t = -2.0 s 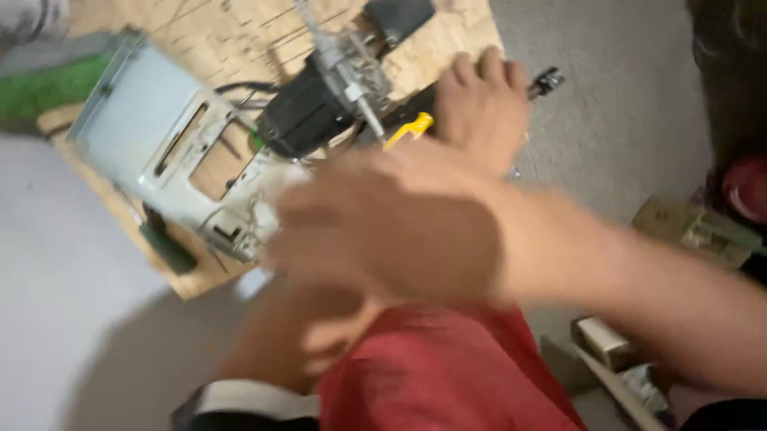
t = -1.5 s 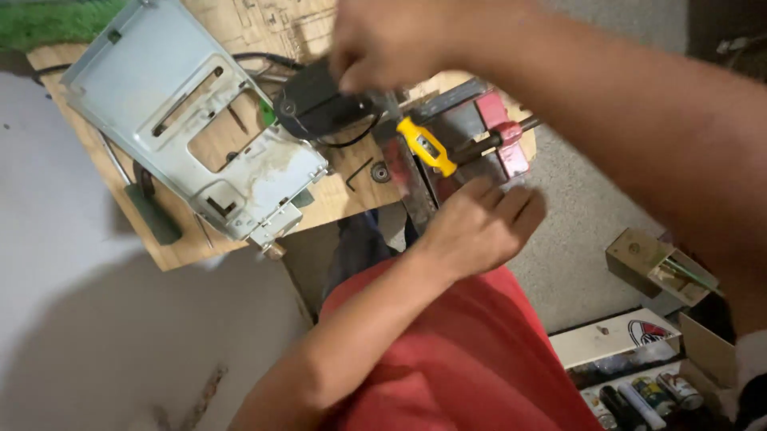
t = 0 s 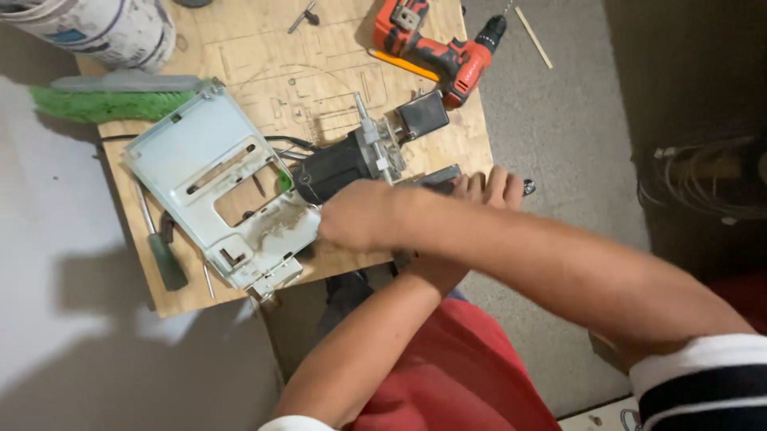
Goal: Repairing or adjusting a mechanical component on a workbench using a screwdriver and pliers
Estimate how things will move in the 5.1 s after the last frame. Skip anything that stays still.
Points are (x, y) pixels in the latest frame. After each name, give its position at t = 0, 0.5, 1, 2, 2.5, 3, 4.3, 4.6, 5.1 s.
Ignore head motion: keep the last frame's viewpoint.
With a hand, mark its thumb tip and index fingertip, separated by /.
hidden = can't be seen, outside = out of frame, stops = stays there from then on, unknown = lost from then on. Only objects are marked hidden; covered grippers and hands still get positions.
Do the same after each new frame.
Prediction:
yellow tap wrench with metal handles: hidden (412, 209) (410, 209) (405, 209) (413, 209) (419, 209) (414, 203) (419, 203) (428, 204)
left hand: (518, 187)/(503, 190) (405, 237)/(395, 231) (531, 188)/(524, 173) (379, 219)/(379, 212) (517, 181)/(529, 146) (522, 265)/(530, 254) (347, 227)/(320, 249) (448, 218)/(459, 224) (410, 189)/(400, 196)
right hand: (339, 233)/(355, 239) (446, 169)/(458, 179) (350, 301)/(347, 287) (454, 185)/(462, 190) (349, 333)/(348, 329) (372, 173)/(365, 186) (449, 237)/(450, 241) (362, 346)/(367, 333) (420, 273)/(436, 250)

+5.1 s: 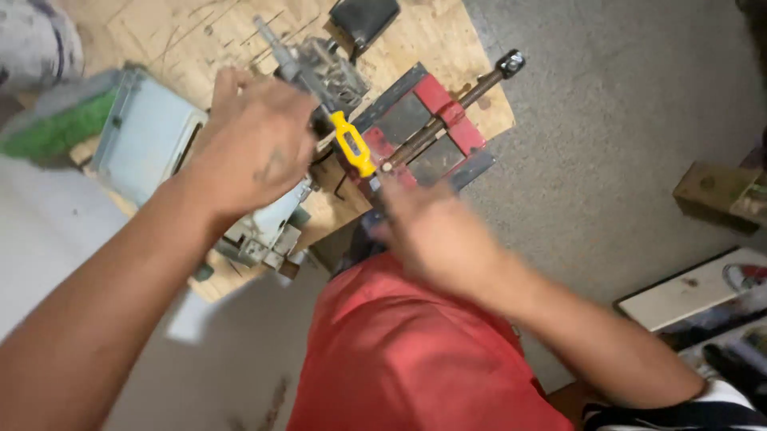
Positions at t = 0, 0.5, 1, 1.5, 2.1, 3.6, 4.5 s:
yellow tap wrench with metal handles: (352, 145) (356, 149) (394, 116) (388, 157) (369, 140) (369, 126) (386, 137)
left hand: (320, 136)/(317, 147) (312, 192)/(315, 215) (380, 144)/(394, 94) (375, 160)/(371, 149) (378, 159)/(384, 149) (391, 149)/(371, 137) (387, 137)/(378, 138)
right hand: (368, 229)/(384, 195) (425, 274)/(425, 270) (477, 171)/(479, 141) (483, 141)/(493, 159) (479, 153)/(478, 169) stops

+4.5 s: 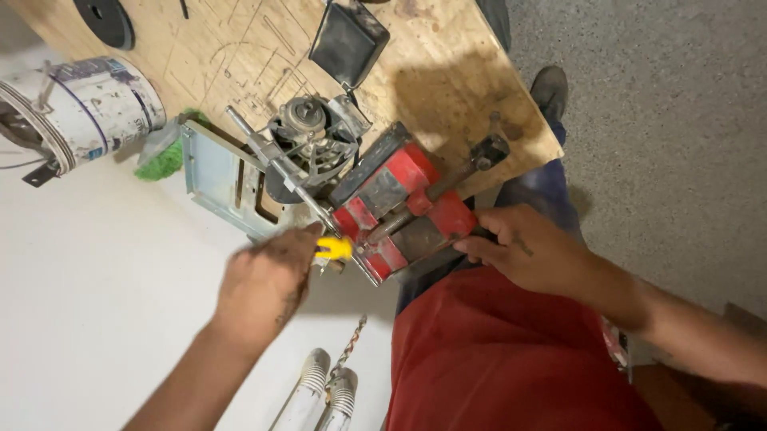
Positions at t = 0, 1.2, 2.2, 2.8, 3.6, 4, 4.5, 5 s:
yellow tap wrench with metal handles: (333, 248) (318, 251) (318, 245) stops
left hand: (332, 251)/(326, 248) (296, 295)/(266, 233) (327, 294)/(318, 264) (325, 272)/(277, 223) (330, 259)/(320, 232) (335, 273)/(305, 219) (316, 257)/(319, 227) (301, 259)/(242, 202)
right hand: (462, 232)/(459, 246) (456, 235)/(454, 243) (458, 235)/(477, 251) (457, 238)/(467, 249) (454, 236)/(475, 252) (454, 239)/(469, 255) (454, 237)/(475, 256) (455, 237)/(475, 257)

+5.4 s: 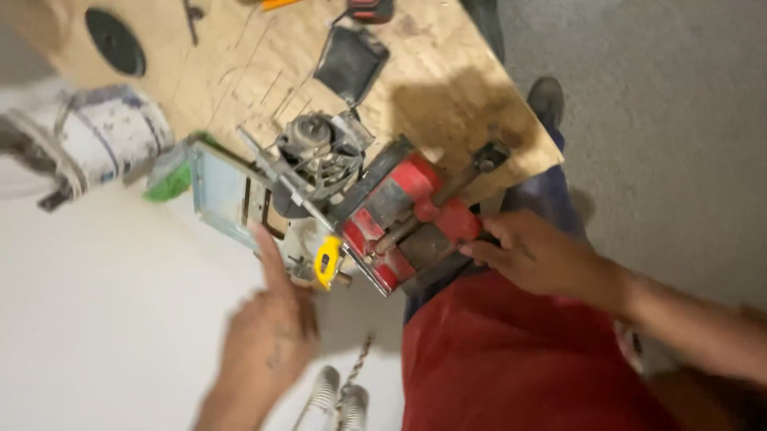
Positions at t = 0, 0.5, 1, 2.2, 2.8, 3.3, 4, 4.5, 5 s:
yellow tap wrench with metal handles: (327, 260) (339, 263) (333, 270) (313, 283) (303, 283) (328, 269) (309, 277) (305, 268) (260, 279)
left hand: (308, 299)/(263, 211) (344, 296)/(292, 211) (335, 317)/(272, 240) (303, 313)/(276, 218) (293, 293)/(248, 220) (355, 327)/(331, 286) (345, 252)/(343, 231) (312, 262)/(317, 256) (325, 266)/(338, 248)
right hand: (463, 240)/(483, 256) (468, 244)/(504, 252) (471, 240)/(494, 238) (442, 289)/(457, 277) (409, 276)/(420, 270) (372, 276)/(372, 237) (308, 304)/(336, 297) (313, 305)/(334, 309) (261, 302)/(285, 301)

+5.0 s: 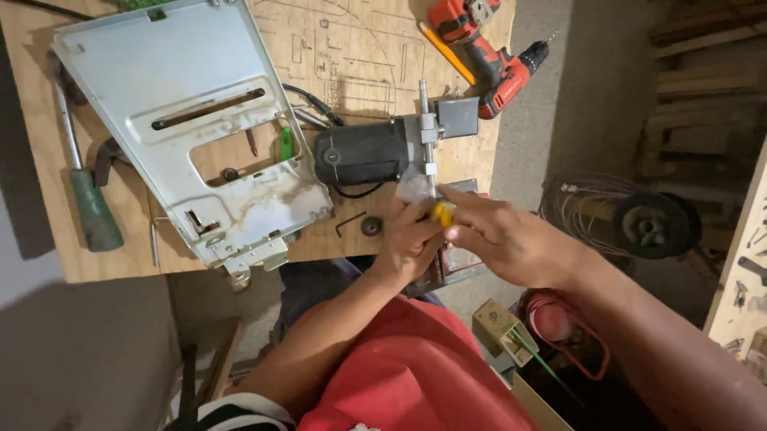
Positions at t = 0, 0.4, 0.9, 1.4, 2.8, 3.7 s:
yellow tap wrench with metal handles: (443, 215) (458, 222) (453, 225) (455, 223) (652, 421) (712, 365)
left hand: (447, 237)/(455, 228) (452, 225)/(451, 225) (452, 231)/(451, 226) (455, 231)/(450, 227) (586, 369)/(579, 364) (756, 325)/(750, 326)
right hand: (451, 237)/(454, 248) (485, 275)/(496, 290) (465, 233)/(472, 257) (484, 249)/(482, 246) (655, 419)/(646, 408) (715, 368)/(702, 362)

